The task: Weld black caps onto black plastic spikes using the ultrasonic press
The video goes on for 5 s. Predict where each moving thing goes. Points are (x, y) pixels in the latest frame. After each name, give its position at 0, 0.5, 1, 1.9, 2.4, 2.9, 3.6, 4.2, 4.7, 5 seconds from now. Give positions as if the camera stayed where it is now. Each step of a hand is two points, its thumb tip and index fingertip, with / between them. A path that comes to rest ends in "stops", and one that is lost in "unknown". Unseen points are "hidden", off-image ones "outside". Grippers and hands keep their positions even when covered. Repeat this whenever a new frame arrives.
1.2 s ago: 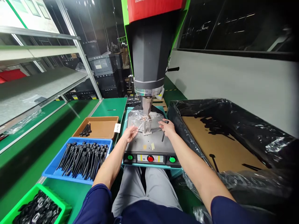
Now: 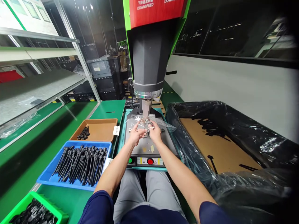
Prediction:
clear plastic film: (149, 124) (145, 123) (143, 123) (143, 122) (150, 115) (152, 120) (150, 123) stops
black plastic spike: (151, 127) (148, 121) (148, 122) hidden hidden (147, 124) (147, 123) (147, 123) (147, 123) hidden
left hand: (145, 130)/(139, 122) (145, 128)/(139, 121) (145, 128)/(139, 121) (148, 129)/(141, 122) (147, 127)/(141, 121) (147, 128)/(140, 122) (148, 129)/(142, 125) (129, 156)/(125, 149) (128, 160)/(123, 153) (129, 160)/(124, 153)
right hand: (150, 125)/(149, 121) (146, 121)/(146, 118) (146, 120)/(145, 118) (148, 116)/(147, 118) unknown

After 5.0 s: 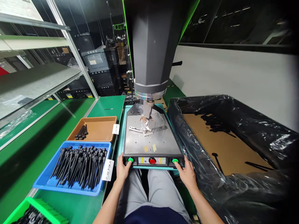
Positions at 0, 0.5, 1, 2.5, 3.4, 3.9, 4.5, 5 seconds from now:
black plastic spike: hidden hidden hidden hidden (158, 172) (157, 179) (148, 178) (141, 169)
left hand: (130, 160)/(124, 152) (127, 152)/(124, 146) (144, 127)/(141, 126) (140, 123)/(139, 125) (139, 128)/(138, 130) (134, 144)/(131, 141) (81, 190)/(82, 187) (53, 213)/(52, 208)
right hand: (176, 161)/(182, 155) (177, 162)/(183, 156) (178, 164)/(182, 158) (147, 117)/(147, 117) (149, 155)/(149, 155) (150, 167)/(148, 162) (143, 172)/(143, 165) (137, 173)/(137, 165)

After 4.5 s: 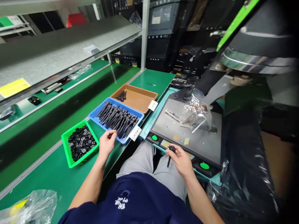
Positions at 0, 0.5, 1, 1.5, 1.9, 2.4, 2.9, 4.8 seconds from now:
black plastic spike: (170, 157) (169, 147) (164, 145) (160, 147) (160, 152) (159, 141) hidden hidden
left hand: (116, 133)/(117, 131) (98, 134)/(98, 132) (91, 145)/(91, 144) (88, 141)/(88, 142) (89, 141)/(89, 141) (110, 138)/(111, 134) (129, 135)/(130, 134) (91, 136)/(90, 137)
right hand: (168, 150)/(169, 145) (164, 148)/(166, 142) (158, 147)/(161, 141) (166, 145)/(164, 136) (170, 144)/(164, 135) (155, 142)/(159, 138) (142, 138)/(145, 129) unknown

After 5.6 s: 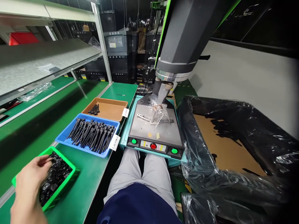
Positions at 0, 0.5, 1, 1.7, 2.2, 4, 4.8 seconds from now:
black plastic spike: hidden (143, 146) (146, 143) (147, 142) (148, 143) (175, 116) (164, 110)
small black cap: (50, 160) (137, 139) (145, 140) (147, 140) (148, 141) (176, 112) (164, 108)
left hand: (53, 159)/(53, 158) (135, 138)/(136, 135) (143, 141)/(143, 138) (145, 141)/(144, 139) (146, 143)/(146, 141) (155, 109)/(151, 104) (158, 105)/(155, 104)

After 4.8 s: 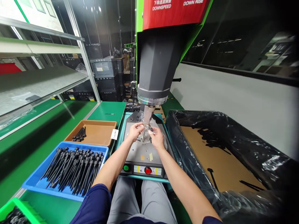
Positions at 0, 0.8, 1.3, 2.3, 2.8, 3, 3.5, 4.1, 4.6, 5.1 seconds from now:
black plastic spike: (152, 131) (144, 130) (147, 130) stops
small black cap: (151, 129) (146, 126) stops
right hand: (149, 130)/(150, 128) (147, 125)/(145, 123) (152, 124)/(151, 122) (152, 146)/(152, 144) (165, 151)/(162, 147) (162, 149)/(164, 147) (162, 145)/(166, 144) (165, 146)/(168, 145) (169, 155)/(171, 153) (168, 157)/(170, 154)

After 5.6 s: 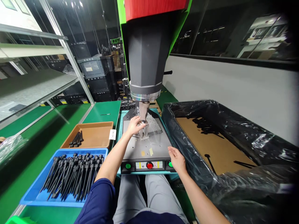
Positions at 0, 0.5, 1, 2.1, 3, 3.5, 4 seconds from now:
small black cap: (144, 122) (144, 122) (144, 122) (144, 122) (144, 122) (144, 123) (148, 128)
left hand: (145, 125)/(144, 118) (129, 129)/(126, 125) (127, 164)/(121, 156) (132, 139)/(130, 135) (138, 125)/(134, 121) (138, 123)/(133, 120) (136, 125)/(131, 123)
right hand: (168, 150)/(168, 147) (175, 155)/(176, 152) (172, 164)/(179, 154) unknown

